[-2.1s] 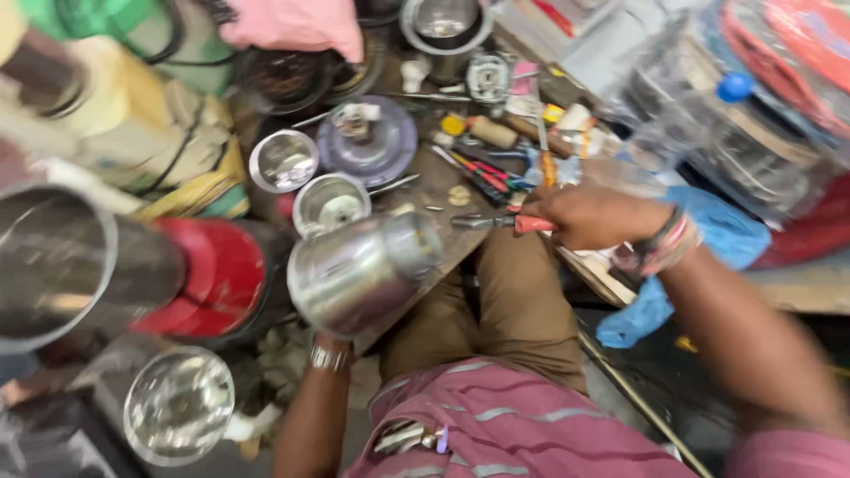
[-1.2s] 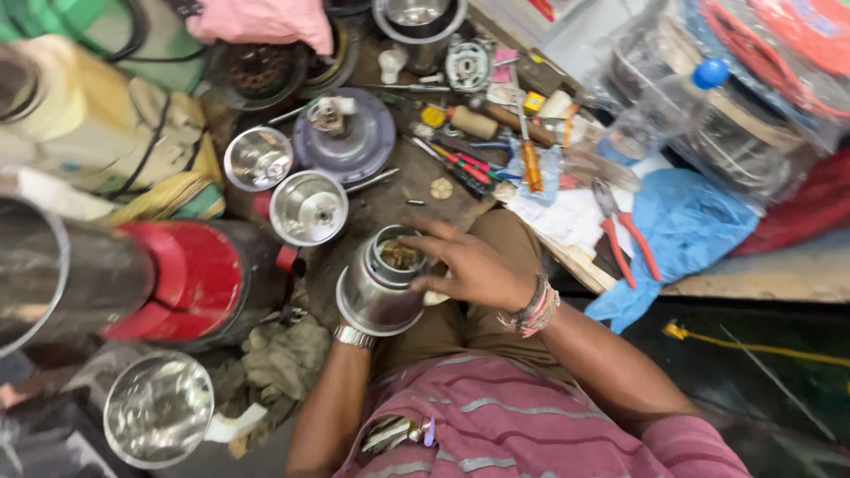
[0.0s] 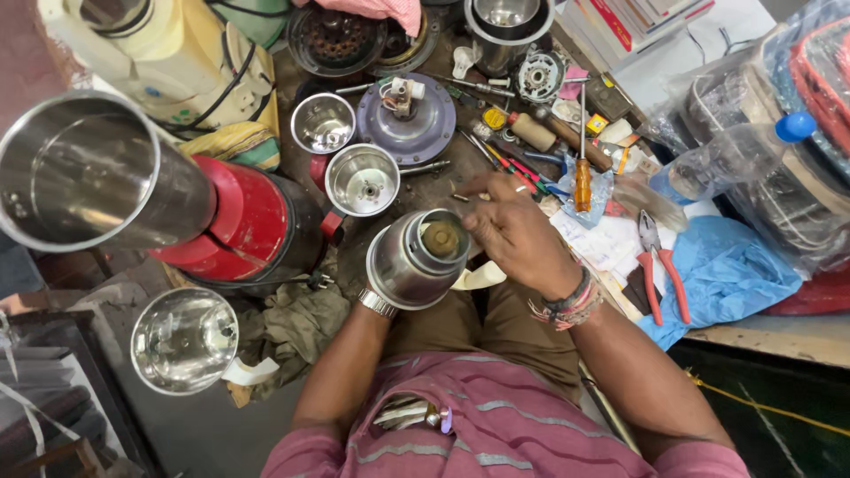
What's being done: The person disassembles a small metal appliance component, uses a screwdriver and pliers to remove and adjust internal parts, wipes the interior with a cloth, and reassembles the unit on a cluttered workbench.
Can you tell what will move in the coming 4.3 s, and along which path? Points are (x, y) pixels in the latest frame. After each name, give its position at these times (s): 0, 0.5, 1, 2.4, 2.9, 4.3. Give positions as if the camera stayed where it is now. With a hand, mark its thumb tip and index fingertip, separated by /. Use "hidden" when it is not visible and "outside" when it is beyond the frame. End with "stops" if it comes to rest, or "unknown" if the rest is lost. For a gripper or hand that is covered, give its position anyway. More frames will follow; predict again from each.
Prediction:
steel mixer jar with cream handle: (417, 259) (419, 247) (413, 254) (416, 249) (441, 223) (439, 229)
brown round washer disc: (441, 239) (448, 220) (459, 212) hidden hidden (466, 185)
left hand: (455, 252)/(460, 227) (462, 247)/(457, 209) (464, 261)/(455, 215) (456, 250)/(451, 211) (447, 229)/(454, 204) (371, 259)/(386, 224)
right hand: (464, 225)/(462, 224) (448, 243)/(453, 198) (478, 210)/(474, 199) (468, 195)/(470, 175) (462, 241)/(502, 153) (486, 191)/(490, 186)

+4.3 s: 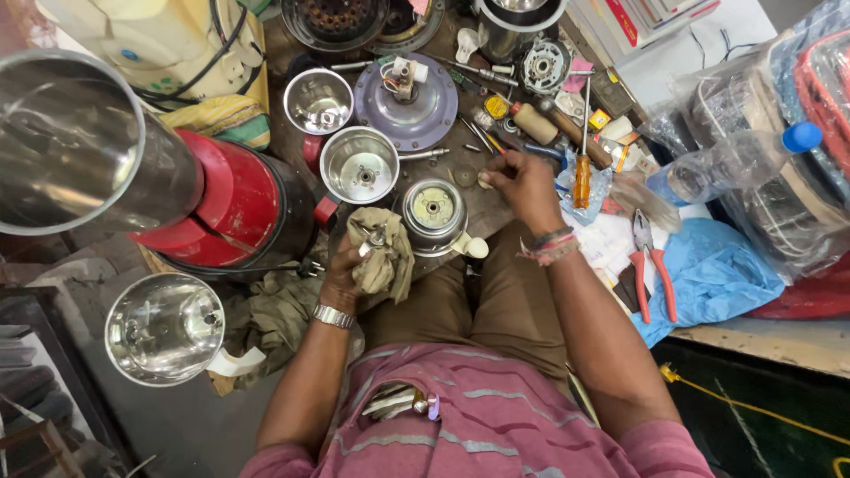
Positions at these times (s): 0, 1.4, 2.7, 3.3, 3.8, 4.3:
red-handled pliers: (648, 260) (648, 260) (650, 255) (628, 257) (615, 238) (479, 200)
khaki cloth: (381, 252) (367, 207) (384, 212) (398, 204) (389, 193) (394, 196)
metal mixer blade with shaft: (372, 242) (443, 172) (375, 184) (393, 184) (412, 183) (414, 179)
left hand: (366, 251)/(381, 214) (337, 202)/(355, 177) (339, 175)/(361, 168) (358, 174)/(363, 174) (378, 171)/(377, 153) (386, 174)/(381, 160)
right hand: (484, 182)/(488, 177) (462, 186)/(460, 176) (621, 284)/(643, 270) (627, 270)/(651, 260) (630, 258)/(609, 228) (516, 240)/(493, 199)

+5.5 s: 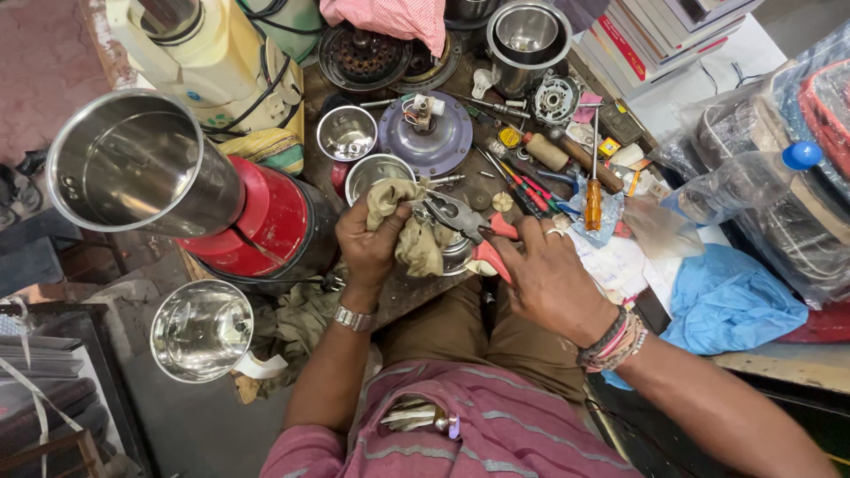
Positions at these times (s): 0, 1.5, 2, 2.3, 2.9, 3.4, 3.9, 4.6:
red-handled pliers: (478, 232) (555, 198) stops
khaki cloth: (405, 226) (376, 230) (630, 261) (701, 289) stops
orange-handled screwdriver: (594, 183) (599, 206) (599, 194) stops
left hand: (405, 207)/(400, 191) (346, 212)/(347, 198) (478, 273)/(464, 224) (465, 255)/(433, 199) (463, 250)/(439, 200) (462, 250)/(440, 201) (462, 249)/(436, 198) (452, 262)/(407, 216)
right hand: (516, 283)/(493, 238) (614, 252)/(623, 243) (612, 285)/(625, 248) (588, 262)/(593, 230) (498, 194)/(502, 194) (524, 218)/(527, 212) (513, 225)/(512, 213) (523, 220)/(523, 203)

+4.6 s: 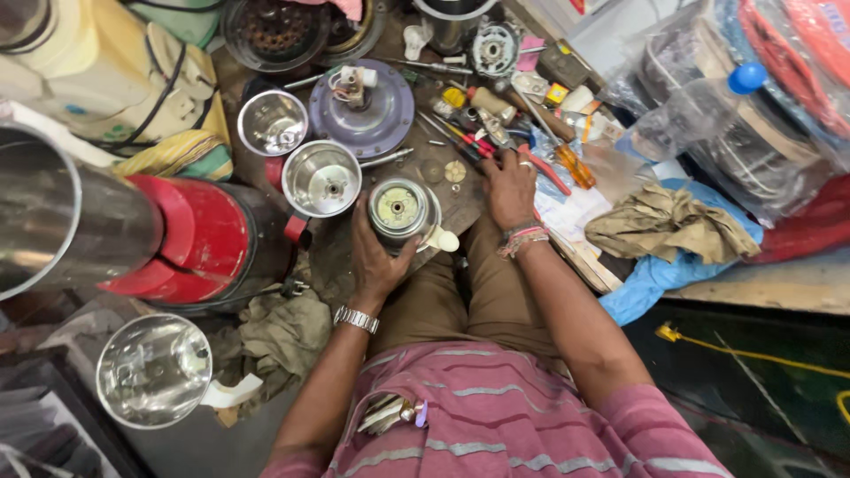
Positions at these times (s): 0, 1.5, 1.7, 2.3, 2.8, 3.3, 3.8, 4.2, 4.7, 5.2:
steel mixer jar with cream handle: (402, 212) (398, 184) (366, 140) (342, 155) (401, 241) (412, 252) (381, 234) (369, 195) (344, 220) (264, 274)
metal stand with ring top: hidden hidden hidden hidden hidden hidden hidden (483, 228) (478, 211) (394, 145)
left hand: (419, 238)/(361, 199) (420, 223)/(348, 187) (394, 178)/(319, 147) (364, 186)/(300, 154) (410, 277)/(344, 229) (415, 288)/(347, 233) (402, 278)/(333, 230) (396, 227)/(312, 194) (352, 229)/(256, 186) (252, 320)/(75, 322)
right hand: (487, 181)/(483, 163) (462, 243)/(458, 232) (441, 208)/(439, 199) (460, 230)/(463, 224) (457, 232)/(462, 225) (474, 271)/(480, 265) (469, 259)/(477, 255) (487, 225)/(488, 219) (495, 198)/(492, 187) (407, 125)/(416, 112)

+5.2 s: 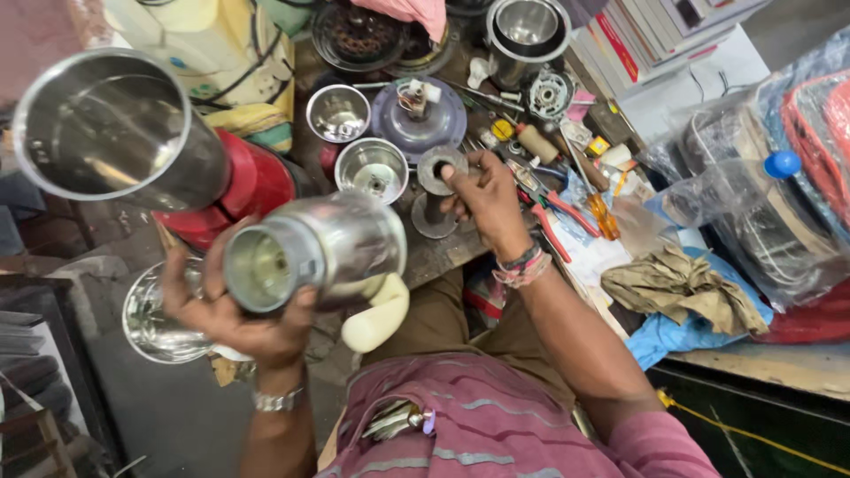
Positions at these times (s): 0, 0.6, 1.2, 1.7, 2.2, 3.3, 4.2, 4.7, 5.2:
steel mixer jar with cream handle: (319, 255) (460, 194) (448, 154) (437, 176) (459, 173) (461, 205) (451, 210) stops
orange-handled screwdriver: (595, 199) (595, 199) (595, 199) (595, 199) (595, 199) (595, 199) (606, 181) (597, 178) (610, 170)
metal stand with ring top: (440, 179) (461, 205) (483, 231) hidden hidden hidden hidden hidden hidden
left hand: (304, 286)/(175, 258) (487, 198)/(434, 132) (474, 195)/(376, 124) (457, 212)/(416, 149) (450, 221)/(418, 166) (475, 225)/(459, 148) (400, 260)/(363, 234) (412, 264)/(382, 239) (416, 293)/(389, 268)
right hand: (445, 170)/(454, 162) (527, 325)/(532, 307) (517, 300)/(517, 282) (531, 205)/(530, 186) (541, 213)/(547, 174) (519, 239)/(543, 198) (586, 208)/(589, 198) (589, 200)/(591, 190) (602, 179)/(604, 176)

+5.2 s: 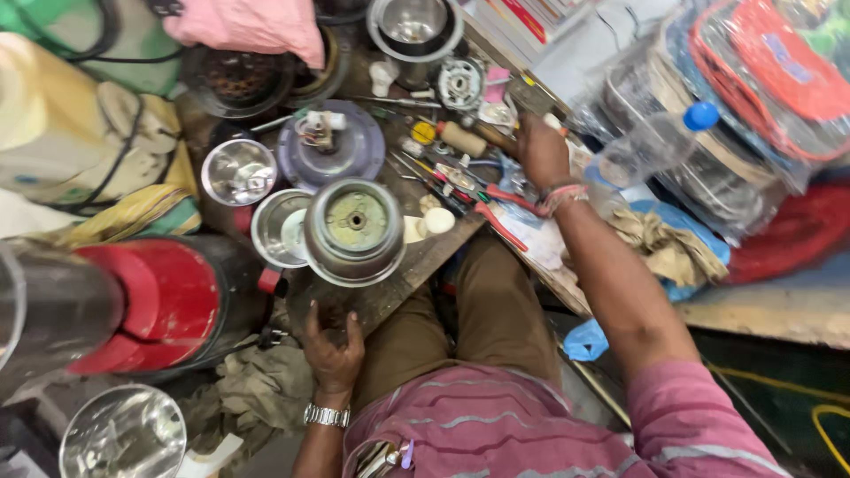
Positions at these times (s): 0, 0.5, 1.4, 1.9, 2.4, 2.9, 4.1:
red-handled pliers: (483, 199) (483, 199) (483, 199) (483, 199) (467, 189) (513, 175) (552, 194)
orange-handled screwdriver: (518, 122) (562, 153) (564, 182) (565, 197) stops
wooden-handled hammer: (494, 135) (494, 135) (517, 137) (434, 266) (445, 263) stops
left hand: (353, 316)/(313, 302) (370, 321)/(340, 302) (380, 327)/(369, 313) (388, 312)/(373, 295) (397, 309)/(370, 280) (392, 307)/(367, 279) (389, 302)/(365, 278)
right hand: (518, 128)/(520, 124) (562, 162)/(559, 143) (519, 167)/(533, 146) (449, 281)/(440, 262) (475, 219)/(474, 186) (509, 198)/(516, 165) (471, 174)/(474, 155)

